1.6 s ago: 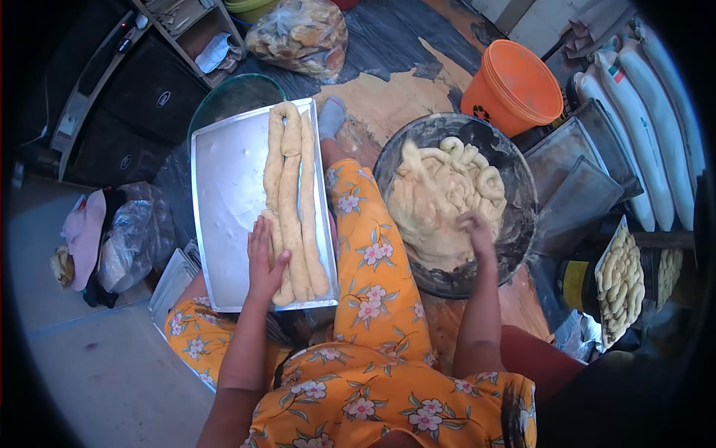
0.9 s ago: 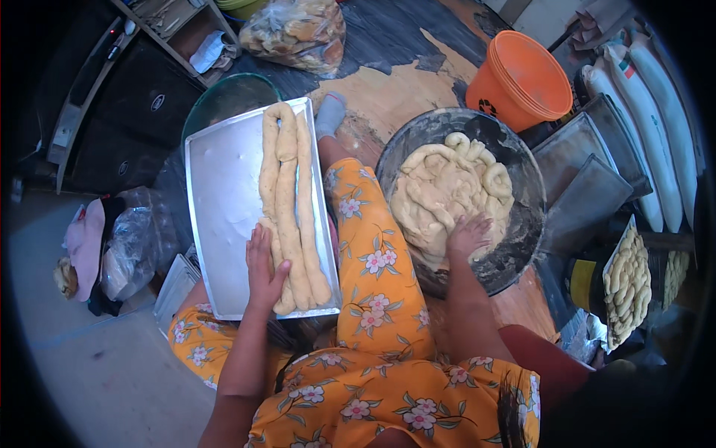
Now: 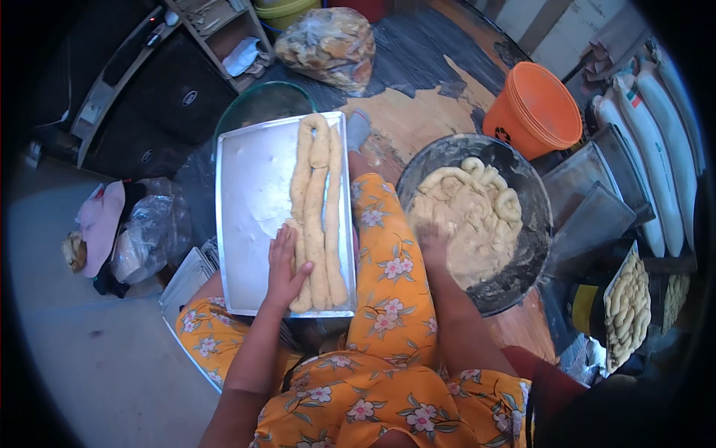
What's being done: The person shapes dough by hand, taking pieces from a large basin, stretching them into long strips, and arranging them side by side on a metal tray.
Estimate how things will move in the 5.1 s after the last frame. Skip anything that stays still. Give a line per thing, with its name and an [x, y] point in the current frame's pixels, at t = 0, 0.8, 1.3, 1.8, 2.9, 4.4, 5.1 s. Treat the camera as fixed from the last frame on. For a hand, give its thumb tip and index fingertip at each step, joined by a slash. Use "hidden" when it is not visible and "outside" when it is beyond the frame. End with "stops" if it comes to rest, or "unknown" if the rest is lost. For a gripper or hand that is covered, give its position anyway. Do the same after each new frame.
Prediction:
medium-length dough strip: [425, 224] [372, 225] [263, 154] [282, 168] [289, 176] stops
left hand: [307, 266]/[288, 233] [373, 276]/[363, 232] [290, 211]/[277, 191] [300, 217]/[282, 193] [326, 228]/[311, 194] [438, 233]/[440, 216] [432, 230]/[433, 215]
right hand: [417, 242]/[424, 226] [378, 210]/[357, 186] [262, 96]/[270, 77] [289, 118]/[295, 102] [575, 272]/[569, 261] [472, 219]/[485, 213] [451, 244]/[454, 236]

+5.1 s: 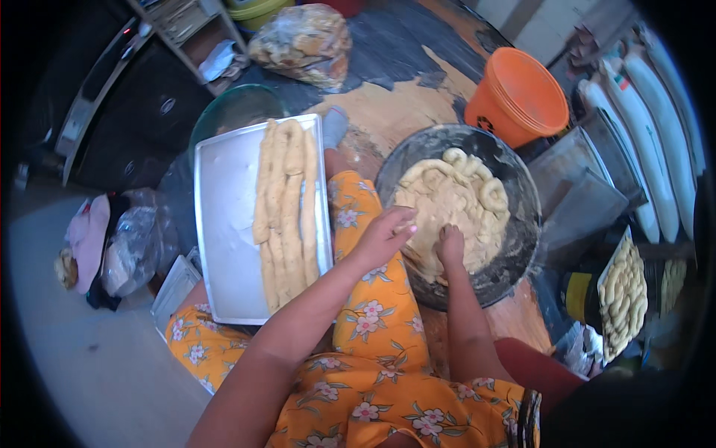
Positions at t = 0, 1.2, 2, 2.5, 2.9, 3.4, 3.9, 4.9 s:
long thin dough strip: hidden [429, 202] [426, 204] [416, 202] [458, 184] [421, 226] [420, 221] [423, 221]
left hand: [414, 229]/[415, 213] [430, 214]/[426, 206] [424, 218]/[416, 189] [416, 221]/[408, 187] [419, 219]/[416, 191] [420, 220]/[422, 212] [420, 222]/[411, 192] [410, 214]/[407, 189]
right hand: [440, 241]/[442, 232] [424, 242]/[426, 236] [448, 233]/[442, 208] [428, 221]/[432, 207] [509, 173]/[511, 161] [435, 249]/[446, 230] [414, 253]/[424, 234] [414, 238]/[427, 219]

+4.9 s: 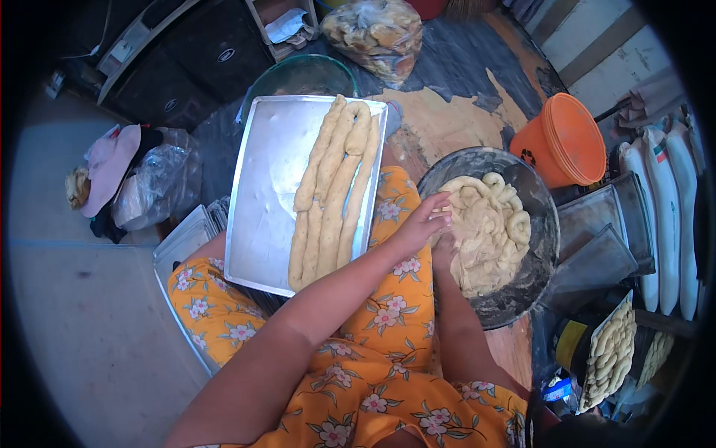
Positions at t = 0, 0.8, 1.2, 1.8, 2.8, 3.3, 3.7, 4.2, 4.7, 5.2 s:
long thin dough strip: [445, 230] [439, 228] [462, 252] [424, 129] [294, 198] [294, 198] [288, 198] stops
left hand: [446, 219]/[447, 195] [439, 215]/[440, 194] [463, 236]/[461, 215] [330, 83]/[334, 26] [293, 258]/[275, 229] [273, 262]/[267, 234] [391, 251]/[393, 219] [441, 245]/[444, 231] [440, 246]/[443, 233] [435, 244]/[437, 234]
right hand: [432, 245]/[449, 229] [424, 231]/[428, 224] [471, 257]/[469, 238] [438, 257]/[442, 251] [329, 143]/[316, 123] [471, 228]/[485, 219] [448, 253]/[461, 240] [433, 217]/[442, 217] [447, 212]/[446, 210] [474, 256]/[476, 250]

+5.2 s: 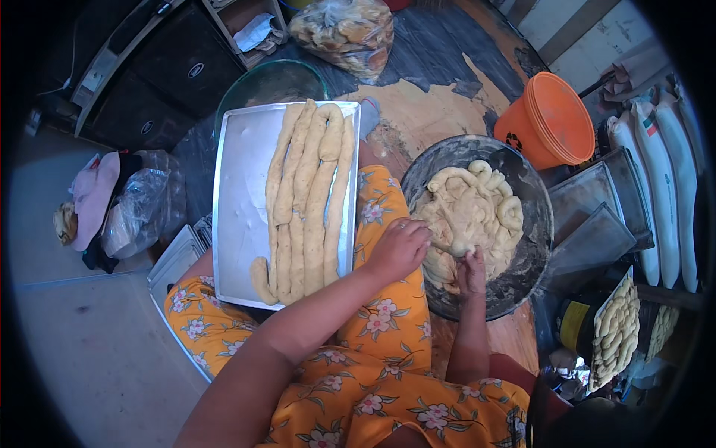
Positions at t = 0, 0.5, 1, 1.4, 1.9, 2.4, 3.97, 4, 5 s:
long uneven dough strip: [450, 224] [431, 230] [429, 217] [436, 237] [459, 265] [430, 251] [447, 275] [450, 276] [432, 239]
right hand: [471, 251]/[471, 244] [443, 239]/[470, 235] [416, 231]/[425, 210] [431, 223]/[433, 218] [518, 273]/[511, 262] [446, 267]/[447, 252] [474, 279]/[474, 274] [484, 282]/[484, 276] [454, 247]/[475, 242]

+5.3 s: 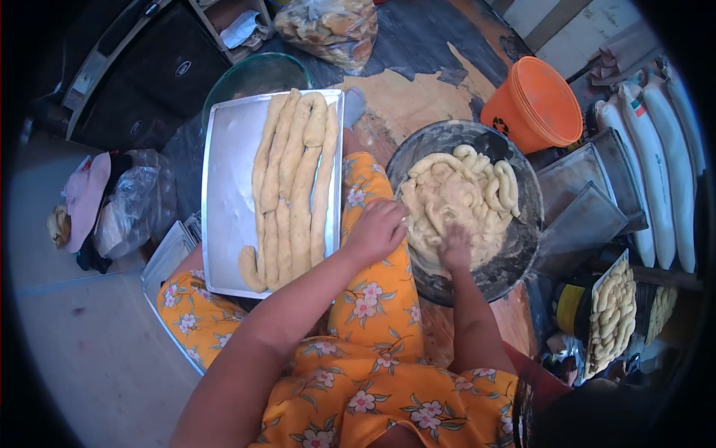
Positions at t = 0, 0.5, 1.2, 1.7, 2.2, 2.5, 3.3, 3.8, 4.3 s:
long uneven dough strip: [418, 230] [415, 240] [422, 238] [427, 248] [505, 218] [397, 174] [246, 152] [255, 166] [250, 164]
left hand: [402, 225]/[405, 212] [403, 226]/[407, 215] [404, 227]/[408, 215] [414, 234]/[419, 210] [506, 237]/[496, 215] [324, 160]/[335, 151] [269, 224]/[255, 198] [236, 166]/[224, 152] [270, 191]/[246, 166]
right hand: [437, 240]/[452, 223] [433, 253]/[436, 248] [423, 252]/[433, 231] [445, 250]/[445, 245] [457, 236]/[461, 226] [445, 224]/[448, 212] [259, 70]/[275, 49] [252, 117]/[256, 93] [306, 124]/[312, 110]

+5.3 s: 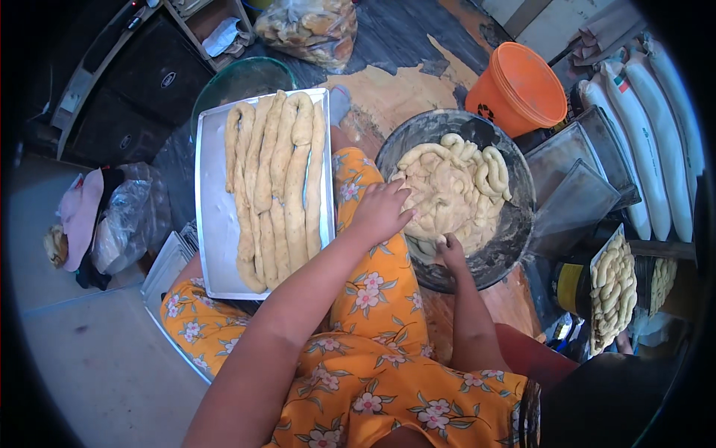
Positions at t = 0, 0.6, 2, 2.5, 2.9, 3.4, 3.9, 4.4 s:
short dough strip: [423, 241] [413, 231] [406, 221] [420, 185] [263, 255] [237, 266] [232, 256] [229, 252]
left hand: [409, 212]/[403, 190] [406, 211]/[400, 194] [411, 200]/[405, 176] [397, 181]/[395, 171] [277, 189]/[309, 167] [236, 217]/[227, 194] [220, 258]/[220, 246] [225, 270]/[216, 264]
right hand: [431, 243]/[433, 239] [424, 211]/[423, 198] [404, 238]/[416, 218] [431, 190]/[425, 181] [261, 330]/[235, 305] [245, 313]/[235, 297] [222, 254]/[222, 235] [391, 185]/[391, 171]

